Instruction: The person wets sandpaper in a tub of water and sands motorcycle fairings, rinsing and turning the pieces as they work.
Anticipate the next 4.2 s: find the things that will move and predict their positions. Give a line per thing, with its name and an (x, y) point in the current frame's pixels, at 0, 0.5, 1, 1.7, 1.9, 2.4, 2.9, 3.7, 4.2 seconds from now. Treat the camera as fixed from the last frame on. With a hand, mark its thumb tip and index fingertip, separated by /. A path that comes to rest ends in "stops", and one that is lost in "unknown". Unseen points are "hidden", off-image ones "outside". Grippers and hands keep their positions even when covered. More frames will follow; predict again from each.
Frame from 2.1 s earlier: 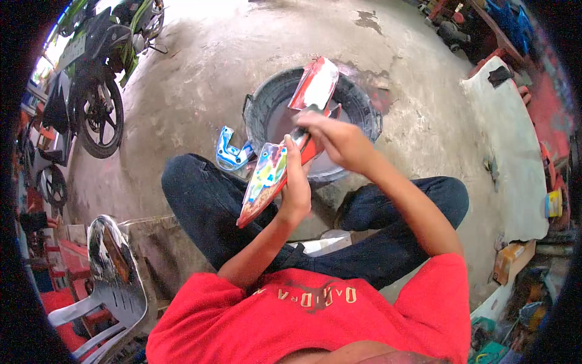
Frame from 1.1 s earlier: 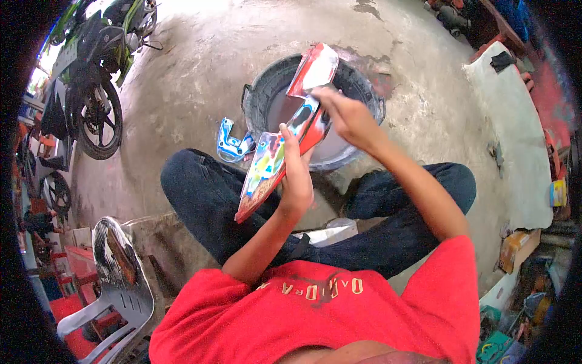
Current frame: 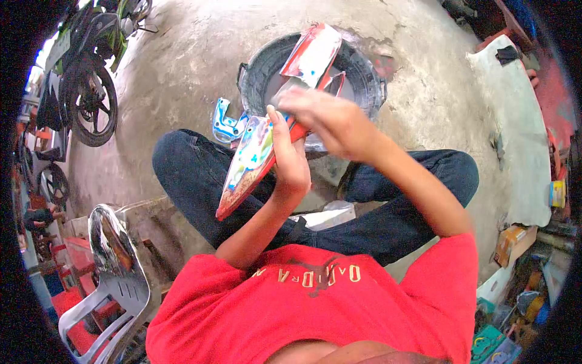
long red and white fairing: (289, 119) (290, 113) (273, 114) (275, 110) (271, 109) (277, 109) (271, 110) (271, 107) (274, 106)
dark piece of sandpaper: (287, 92) (316, 75) (287, 94) (302, 86) (273, 106) (314, 76) (276, 104) (323, 76) (308, 84)
left hand: (267, 114)/(284, 93) (261, 110)/(286, 91) (242, 111)/(275, 92) (237, 114)/(265, 93) (242, 114)/(271, 95) (240, 113)/(267, 94) (241, 114)/(268, 95) (234, 110)/(263, 94) (243, 110)/(265, 94)
right hand: (306, 117)/(286, 102) (319, 94)/(307, 75) (306, 126)/(287, 107) (313, 104)/(297, 84) (301, 137)/(276, 122) (321, 94)/(310, 71) (302, 137)/(277, 119) (330, 91)/(325, 73) (319, 108)/(306, 89)

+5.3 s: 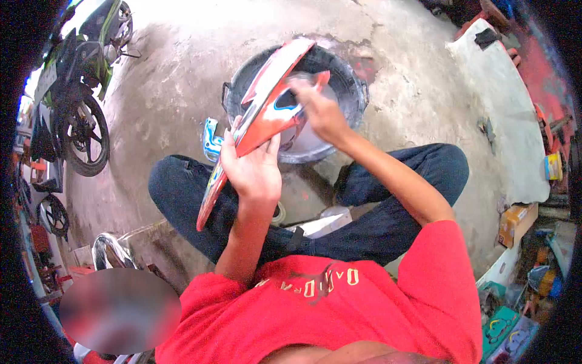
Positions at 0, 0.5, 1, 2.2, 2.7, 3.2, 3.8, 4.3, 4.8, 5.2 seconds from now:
long red and white fairing: (258, 121) (248, 130) (260, 123) (258, 121) (256, 120) (252, 131) (258, 130) (252, 136) (227, 114) (131, 126)
dark piece of sandpaper: (298, 84) (257, 113) (304, 77) (319, 81) (300, 89) (256, 117) (285, 95) (258, 115) (252, 63) (137, 83)
left hand: (227, 134)/(244, 118) (222, 135)/(238, 117) (230, 133)/(244, 116) (222, 132)/(240, 114) (222, 133)/(239, 114) (230, 133)/(241, 116) (233, 135)/(249, 118) (234, 135)/(251, 117) (202, 123)/(217, 98) (109, 136)/(120, 104)
right hand: (303, 105)/(295, 89) (279, 136)/(261, 122) (302, 95)/(292, 81) (318, 90)/(314, 77) (297, 112)/(294, 92) (278, 140)/(261, 119) (288, 118)/(279, 99) (282, 132)/(262, 119) (262, 76)/(252, 59) (151, 88)/(139, 73)

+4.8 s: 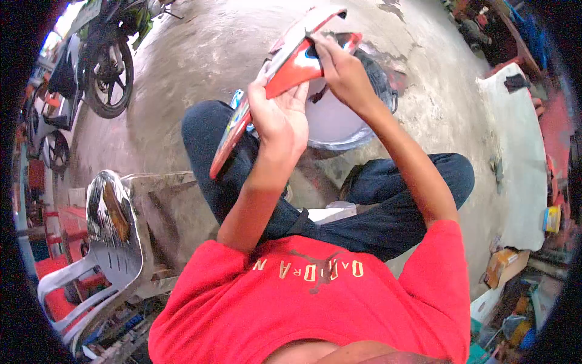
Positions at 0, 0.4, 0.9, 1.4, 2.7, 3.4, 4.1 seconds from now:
long red and white fairing: (284, 73) (179, 56) (180, 98) (185, 129) (202, 135) (205, 150) (210, 155)
blue and white U-shaped fairing: (238, 99) (238, 99) (238, 99) (238, 99) (243, 124) (223, 117) (231, 118)
dark piece of sandpaper: (314, 39) (211, 18) (200, 75) (222, 119) (242, 143) (239, 111) (247, 114)
left hand: (260, 73)/(278, 57) (167, 54)/(187, 31) (170, 105)/(175, 90) (175, 149)/(176, 137) (220, 172)/(221, 158) (229, 170)/(236, 156) (235, 166)/(225, 176)
right hand: (320, 53)/(313, 36) (226, 26)/(216, 11) (204, 76)/(195, 70) (222, 119)/(222, 115) (242, 146)/(244, 138) (236, 111)/(237, 104) (241, 115)/(243, 109)

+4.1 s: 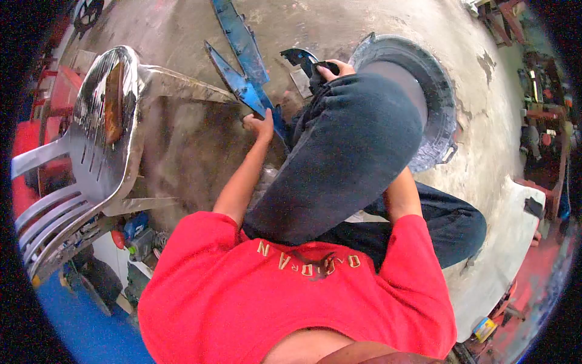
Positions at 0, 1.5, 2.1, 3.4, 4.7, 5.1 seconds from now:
long red and white fairing: (250, 84) (281, 74) (320, 51) stops
blue and white U-shaped fairing: (300, 62) (309, 48) (420, 5) (394, 85) (405, 104) (399, 102)
dark piece of sandpaper: (322, 71) (333, 64) (429, 33) (395, 126) (426, 119) (427, 113)
left hand: (269, 108)/(252, 112) (284, 95)/(272, 93) (461, 17)/(435, 24) (403, 89)/(399, 85) (405, 96)/(414, 102) (399, 91)/(410, 97)
right hand: (317, 68)/(321, 63) (327, 63)/(327, 60) (430, 27)/(429, 18) (394, 129)/(395, 124) (415, 134)/(419, 117) (414, 126)/(418, 111)

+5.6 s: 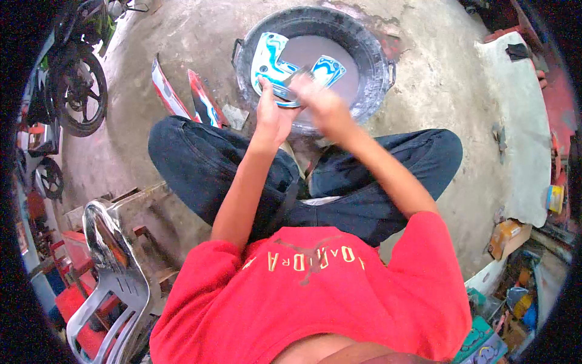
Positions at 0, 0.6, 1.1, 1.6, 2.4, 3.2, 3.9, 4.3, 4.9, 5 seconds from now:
blue and white U-shaped fairing: (286, 80) (289, 82) (286, 78) (290, 91) (283, 90) (274, 85) (287, 83) (294, 81) (300, 96) (303, 96)
dark piece of sandpaper: (299, 80) (315, 68) (290, 90) (319, 86) (347, 67) (318, 107) (337, 57) (286, 77) (297, 72) (314, 60)
left hand: (261, 77)/(287, 70) (260, 78)/(284, 72) (257, 82)/(282, 77) (263, 87)/(288, 82) (254, 86)/(271, 81) (247, 83)/(265, 77) (271, 78)/(281, 73) (288, 81)/(297, 79) (296, 90)/(301, 83) (297, 91)/(303, 82)
right hand: (308, 98)/(298, 82) (315, 85)/(308, 68) (298, 112)/(289, 95) (317, 108)/(312, 91) (359, 64)/(354, 63) (317, 107)/(322, 102) (332, 58)/(336, 53) (297, 85)/(287, 69) (305, 89)/(297, 68) (313, 76)/(307, 58)

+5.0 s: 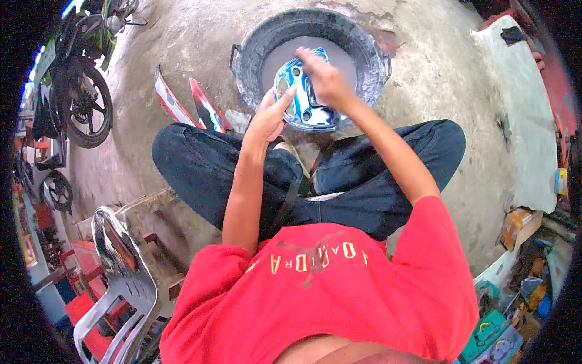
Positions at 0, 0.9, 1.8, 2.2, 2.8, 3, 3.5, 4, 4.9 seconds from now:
blue and white U-shaped fairing: (299, 93) (276, 82) (279, 87) (281, 85) (285, 87) (285, 86) (283, 85) (283, 86) (286, 80)
dark piece of sandpaper: (306, 57) (299, 72) (318, 73) (293, 93) (300, 89) (319, 71) (297, 92) stops
left hand: (292, 88)/(298, 80) (252, 81)/(265, 69) (259, 84)/(267, 73) (265, 85)/(274, 75) (269, 84)/(276, 73) (265, 84)/(274, 73) (270, 85)/(279, 75) (270, 86)/(279, 79) (273, 82)/(280, 72)
right hand: (307, 73)/(300, 56) (299, 90)/(290, 72) (317, 87)/(310, 74) (299, 109)/(288, 96) (304, 103)/(297, 90) (325, 79)/(319, 66) (304, 105)/(294, 92) (308, 108)/(295, 95) (305, 111)/(297, 93)

